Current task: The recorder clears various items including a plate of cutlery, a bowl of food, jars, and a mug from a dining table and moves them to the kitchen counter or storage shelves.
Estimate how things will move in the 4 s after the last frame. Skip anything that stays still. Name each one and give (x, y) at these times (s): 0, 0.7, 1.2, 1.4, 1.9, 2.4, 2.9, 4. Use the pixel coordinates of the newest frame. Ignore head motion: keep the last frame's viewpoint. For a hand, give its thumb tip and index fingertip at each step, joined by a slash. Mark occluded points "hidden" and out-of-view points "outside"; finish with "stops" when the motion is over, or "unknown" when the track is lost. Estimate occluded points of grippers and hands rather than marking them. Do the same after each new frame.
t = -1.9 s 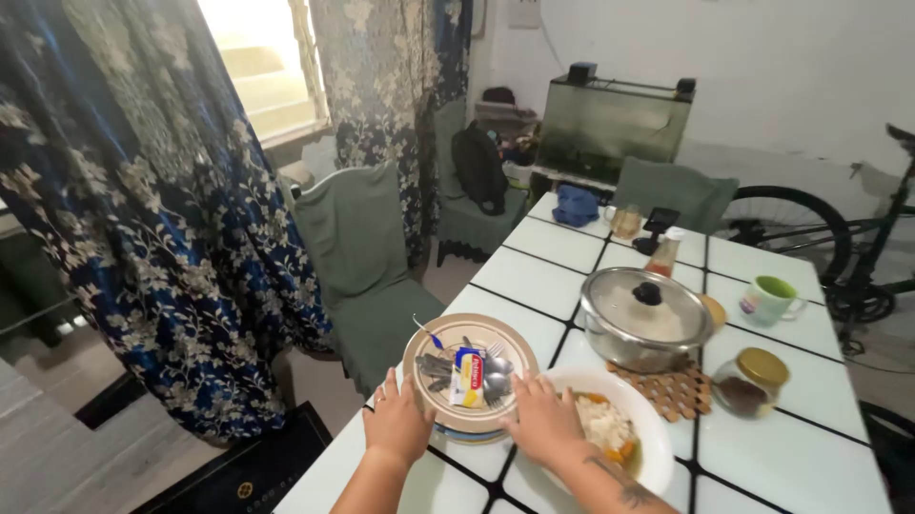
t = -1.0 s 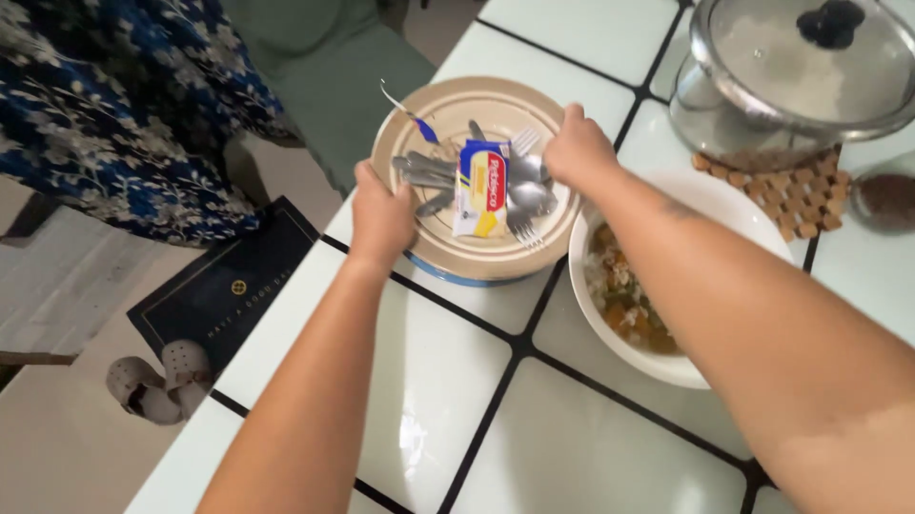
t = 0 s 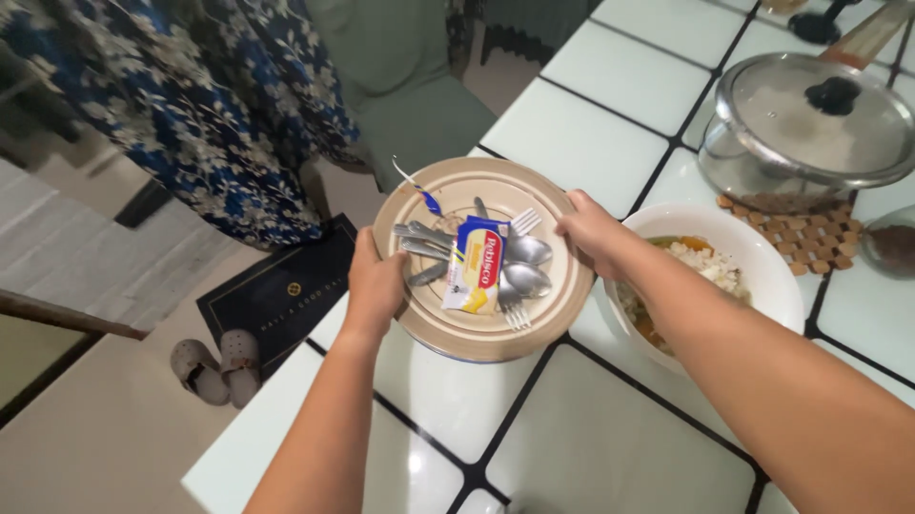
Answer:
stack of plates with cutlery and wrapper: (482, 258) (810, 375) outside hidden hidden hidden hidden hidden
left hand: (401, 249)/(389, 230) (687, 272)/(650, 235) outside unknown
right hand: (557, 227)/(554, 202) outside unknown

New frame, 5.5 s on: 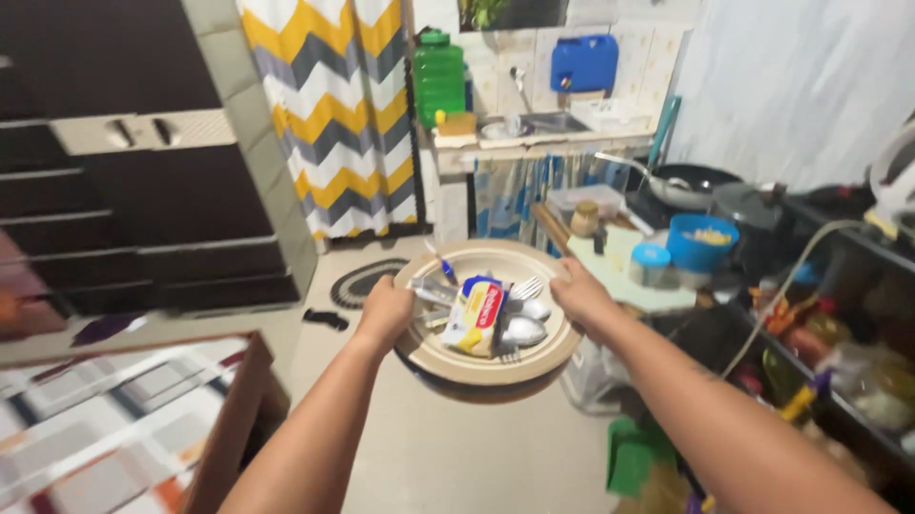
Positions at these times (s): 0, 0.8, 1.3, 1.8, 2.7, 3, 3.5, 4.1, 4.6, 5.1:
stack of plates with cutlery and wrapper: (486, 314) (484, 173) (514, 155) (555, 147) (598, 189) (603, 193) (606, 172) (606, 172) (606, 172) hidden
left hand: (405, 285)/(402, 279) (442, 155)/(437, 155) (481, 142)/(478, 142) (532, 137)/(528, 136) (589, 178)/(592, 179) (592, 183)/(596, 183) (623, 142)/(628, 128) (695, 123)/(717, 104) (729, 149)/(769, 127) (714, 243)/(788, 223)
right hand: (555, 284)/(554, 263) (527, 162)/(531, 154) (551, 149)/(556, 143) (590, 147)/(599, 141) (623, 194)/(640, 194) (628, 199)/(646, 198) (650, 156)/(672, 140) (692, 129)/(728, 106) (707, 155)/(759, 128) (659, 242)/(710, 229)

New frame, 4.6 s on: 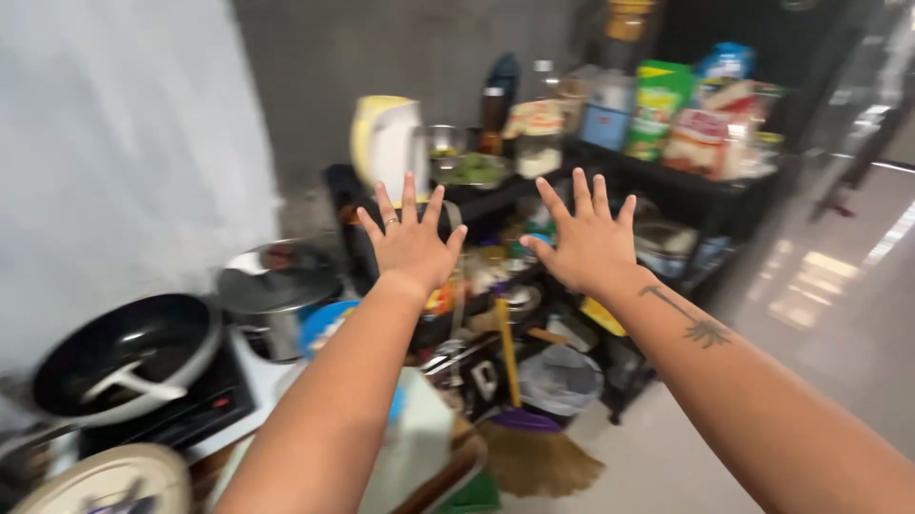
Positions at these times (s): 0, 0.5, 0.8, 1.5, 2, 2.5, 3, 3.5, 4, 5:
left hand: (462, 231)/(437, 187) (751, 242)/(732, 192) outside/(904, 195) outside outside outside outside outside outside outside
right hand: (521, 242)/(541, 177) (814, 269)/(856, 211) outside outside outside outside outside outside outside outside

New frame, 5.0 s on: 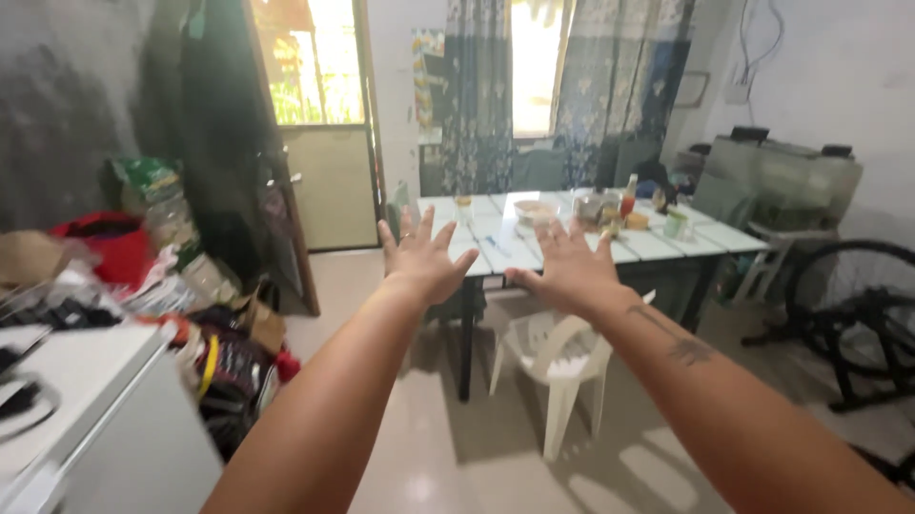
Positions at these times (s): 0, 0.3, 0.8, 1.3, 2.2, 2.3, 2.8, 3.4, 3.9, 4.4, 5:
white bowl of rice and vegetable soup: (535, 213) (535, 213) (535, 213) (535, 213) (535, 213) (535, 213) (535, 213) (542, 211) (543, 218) (558, 205) (617, 224)
left hand: (475, 252)/(452, 219) (471, 208)/(451, 183) (446, 170)/(435, 152) (476, 166)/(470, 154) (525, 175)/(519, 168) (529, 179)/(523, 172) (530, 214)/(519, 206) (523, 210)/(524, 214) (522, 213)/(522, 214) (536, 194)/(542, 202) (598, 203)/(605, 214)
right hand: (508, 273)/(541, 219) (486, 220)/(508, 182) (473, 187)/(494, 162) (497, 175)/(517, 158) (534, 182)/(551, 172) (537, 185)/(553, 176) (546, 211)/(558, 204) (555, 219)/(569, 216) (558, 229)/(562, 230) (580, 205)/(584, 210) (652, 228)/(647, 238)

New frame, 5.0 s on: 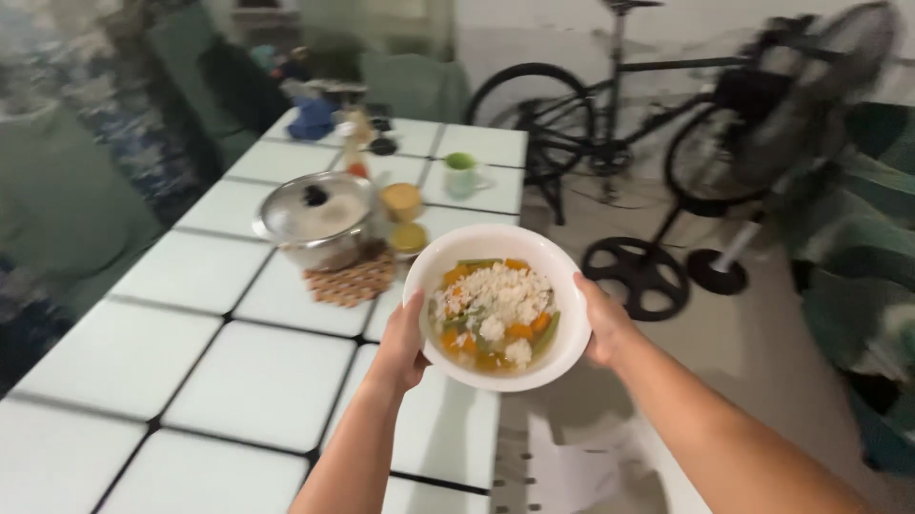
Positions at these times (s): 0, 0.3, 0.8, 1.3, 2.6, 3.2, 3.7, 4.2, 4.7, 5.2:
white bowl of rice and vegetable soup: (497, 307) (678, 321) outside outside hidden hidden hidden hidden hidden hidden
left hand: (418, 292)/(434, 292) (596, 287)/(605, 288) outside outside unknown
right hand: (575, 279)/(552, 288) (785, 305)/(748, 308) outside outside unknown

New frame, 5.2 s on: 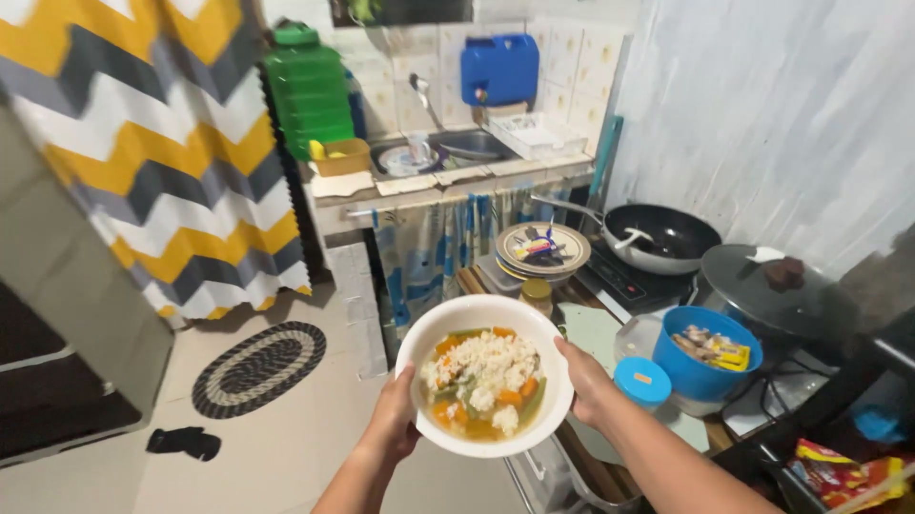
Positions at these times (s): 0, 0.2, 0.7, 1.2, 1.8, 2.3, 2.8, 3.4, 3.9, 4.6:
white bowl of rice and vegetable soup: (485, 376) (483, 337) (479, 311) (480, 319) (509, 329) (546, 337) (560, 336) (557, 326) (556, 322) (553, 309)
small jar with gold lid and beige contents: (536, 296) (536, 296) (536, 296) (533, 301) (561, 310) (594, 309) (606, 312) (612, 316) (613, 305) hidden
left hand: (410, 366)/(427, 365) (421, 331)/(433, 338) (431, 315)/(440, 320) (434, 317)/(439, 329) (465, 324)/(472, 336) (504, 329)/(511, 340) (524, 321)/(520, 326) (525, 310)/(520, 312) (521, 307)/(520, 312) (519, 269)/(503, 246)
right hand: (557, 338)/(537, 345) (550, 317)/(533, 325) (539, 302)/(539, 311) (521, 303)/(546, 288) (550, 315)/(570, 292) (593, 316)/(604, 291) (610, 319)/(609, 293) (622, 317)/(614, 298) (607, 312)/(608, 289) (586, 282)/(600, 257)

